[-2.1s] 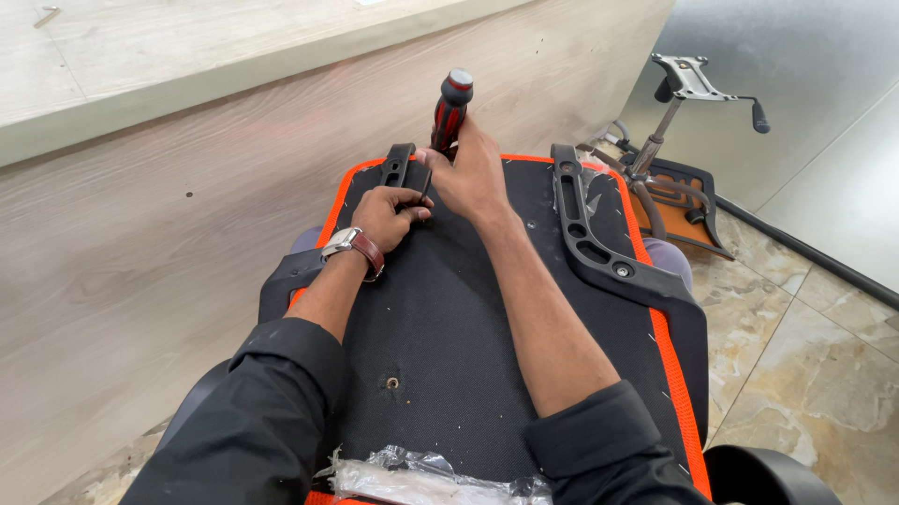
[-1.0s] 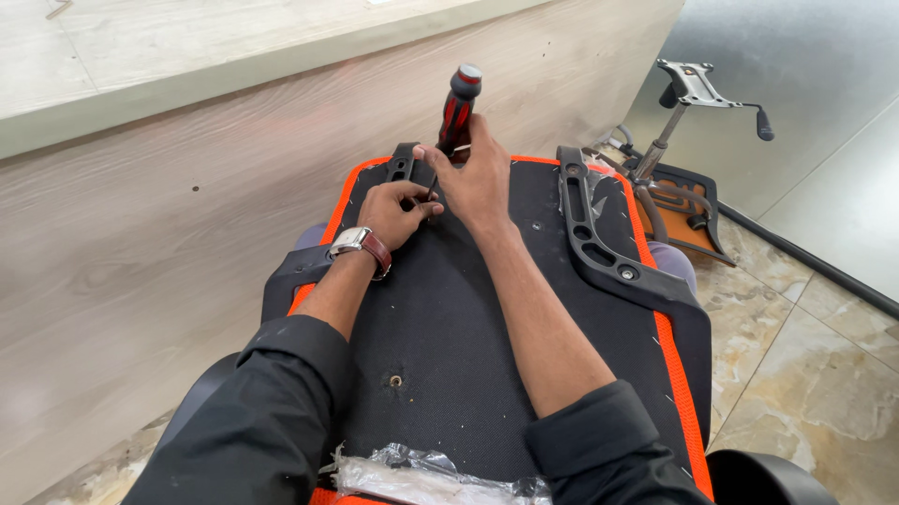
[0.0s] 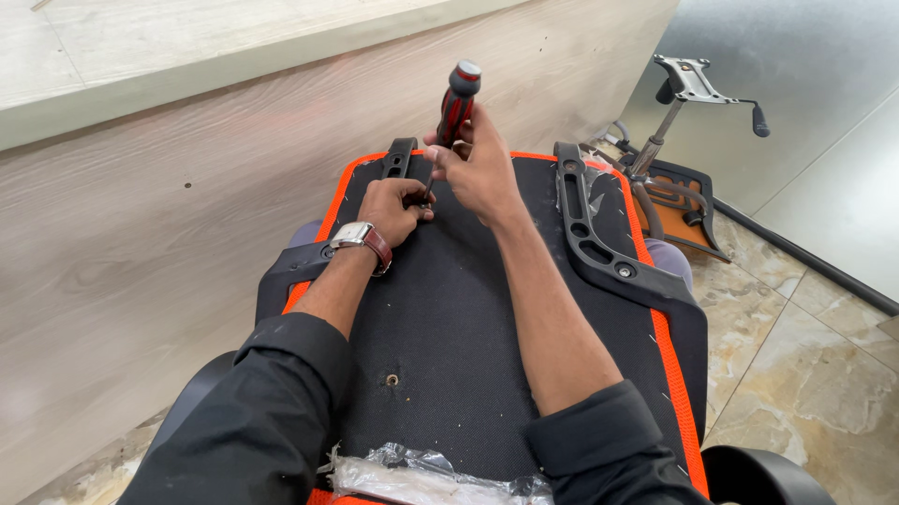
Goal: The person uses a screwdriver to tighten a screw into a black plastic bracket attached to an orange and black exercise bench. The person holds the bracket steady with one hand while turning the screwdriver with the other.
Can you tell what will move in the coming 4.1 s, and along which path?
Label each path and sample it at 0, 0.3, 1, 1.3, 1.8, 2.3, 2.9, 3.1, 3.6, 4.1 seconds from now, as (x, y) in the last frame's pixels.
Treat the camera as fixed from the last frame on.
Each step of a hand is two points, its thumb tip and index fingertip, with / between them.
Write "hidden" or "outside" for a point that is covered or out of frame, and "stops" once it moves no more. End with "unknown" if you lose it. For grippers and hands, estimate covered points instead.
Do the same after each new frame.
red and black screwdriver: (451, 123) (441, 124) (440, 122) (434, 123) (437, 128) (423, 124) (441, 119) (440, 124) (431, 129) (448, 122)
right hand: (430, 148)/(450, 104) (409, 147)/(442, 118) (412, 144)/(441, 116) (410, 149)/(435, 122) (416, 152)/(424, 125) (417, 150)/(425, 119) (426, 147)/(431, 103) (414, 156)/(434, 128) (407, 155)/(422, 131) (427, 151)/(442, 110)

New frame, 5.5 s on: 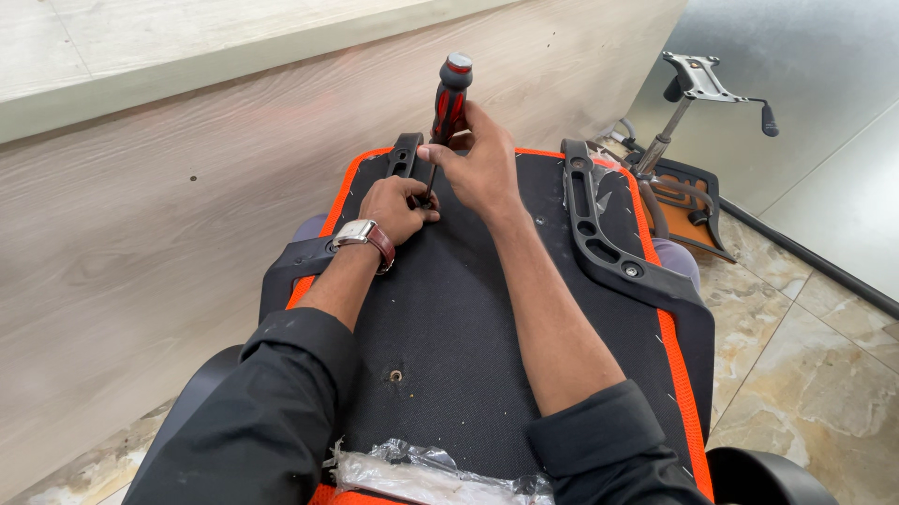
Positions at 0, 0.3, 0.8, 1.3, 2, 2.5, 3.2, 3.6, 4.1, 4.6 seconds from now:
left hand: (435, 217)/(435, 209) (438, 208)/(435, 201) (441, 213)/(436, 204) (439, 212)/(435, 200) (437, 204)/(434, 198) (431, 203)/(434, 194) (429, 200)/(433, 184) (433, 199)/(429, 179) (430, 202)/(428, 190) (435, 205)/(428, 193)
right hand: (415, 151)/(439, 116) (407, 149)/(443, 117) (425, 139)/(456, 115) (418, 143)/(445, 118) (412, 140)/(436, 118) (408, 137)/(432, 125) (418, 141)/(426, 97) (418, 139)/(433, 103) (399, 142)/(429, 121) (404, 144)/(436, 122)

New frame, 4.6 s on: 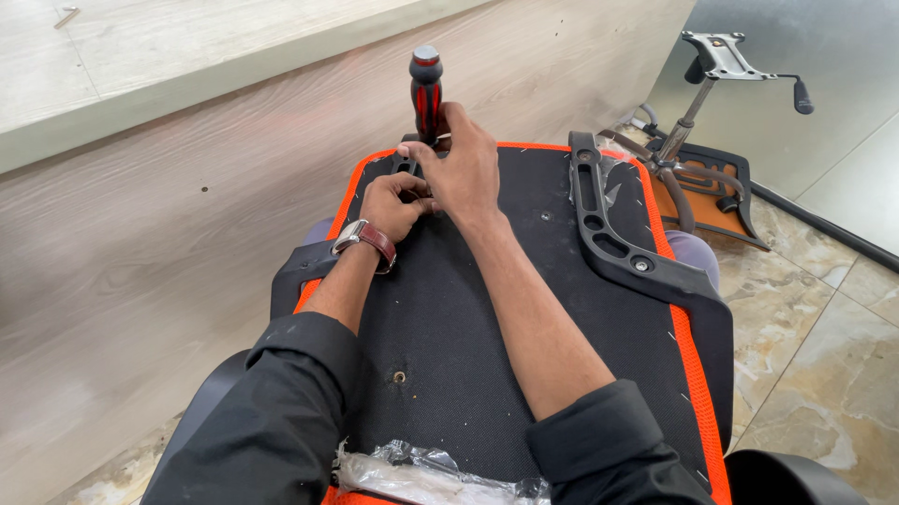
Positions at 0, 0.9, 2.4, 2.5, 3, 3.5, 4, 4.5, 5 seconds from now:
left hand: (438, 205)/(431, 194) (430, 206)/(438, 193) (435, 203)/(441, 193) (439, 202)/(443, 190) (438, 196)/(436, 196) (441, 184)/(444, 192) (438, 194)/(436, 190) stops
right hand: (400, 147)/(432, 122) (414, 143)/(426, 115) (413, 148)/(420, 109) (416, 154)/(418, 115) (416, 144)/(431, 98) (418, 142)/(436, 113) (412, 150)/(444, 139) (397, 149)/(425, 129) (404, 148)/(441, 135)

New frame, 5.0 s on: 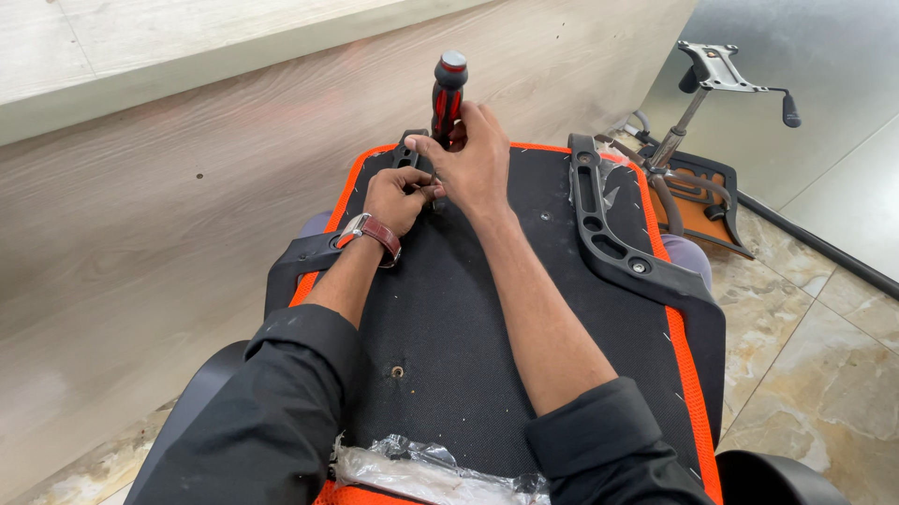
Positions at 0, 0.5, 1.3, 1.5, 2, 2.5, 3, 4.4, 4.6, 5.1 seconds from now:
red and black screwdriver: (442, 119) (428, 117) (436, 121) (435, 118) (433, 115) (422, 114) (431, 113) (458, 120) (442, 114) (423, 114)
right hand: (409, 142)/(445, 131) (408, 148)/(436, 120) (416, 143)/(420, 100) (410, 141)/(432, 114) (414, 142)/(435, 117) (419, 141)/(427, 101) (424, 143)/(435, 94) (418, 146)/(448, 131) (428, 137)/(432, 107) (413, 139)/(422, 103)

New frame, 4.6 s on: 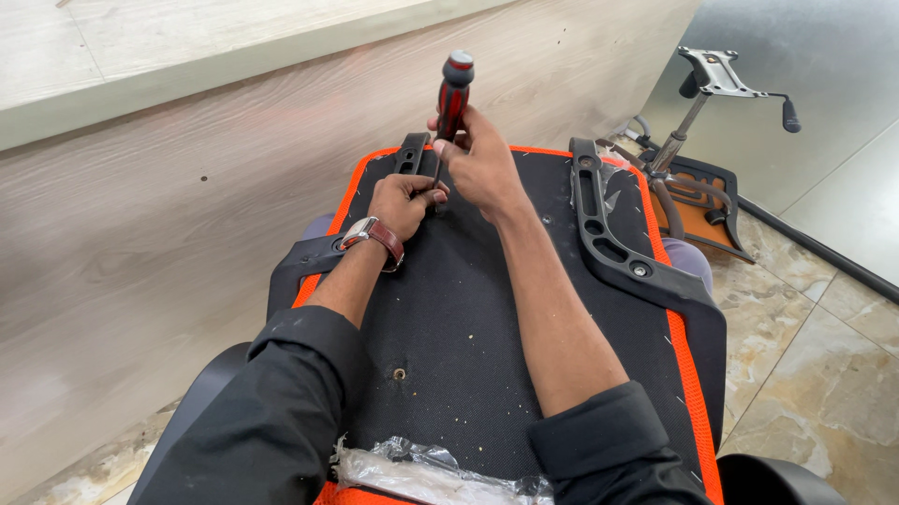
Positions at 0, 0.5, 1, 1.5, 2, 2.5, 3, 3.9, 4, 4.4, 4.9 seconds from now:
red and black screwdriver: (448, 119) (430, 119) (436, 121) (438, 120) (439, 121) (442, 123) (432, 119) (431, 123) (439, 130) (428, 126) (425, 126)
right hand: (434, 142)/(438, 113) (419, 144)/(429, 108) (415, 149)/(438, 128) (419, 150)/(441, 122) (412, 152)/(439, 125) (420, 155)/(441, 126) (426, 149)/(438, 120) (411, 162)/(437, 134) (408, 157)/(437, 148) (412, 156)/(431, 126) (429, 158)/(435, 123)

